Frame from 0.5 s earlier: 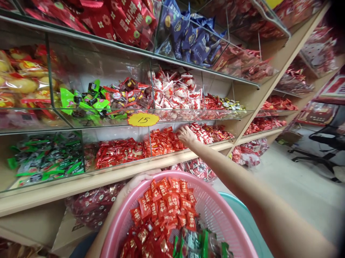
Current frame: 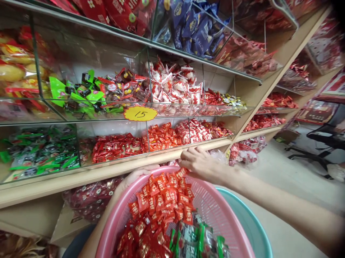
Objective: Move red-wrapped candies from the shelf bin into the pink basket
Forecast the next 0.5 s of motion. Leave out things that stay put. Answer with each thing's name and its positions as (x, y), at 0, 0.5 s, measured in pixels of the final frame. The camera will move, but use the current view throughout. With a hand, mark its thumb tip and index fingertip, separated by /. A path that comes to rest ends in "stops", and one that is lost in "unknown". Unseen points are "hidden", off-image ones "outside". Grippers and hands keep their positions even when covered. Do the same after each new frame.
right hand: (187, 168)/(184, 166) (180, 176)/(182, 176)

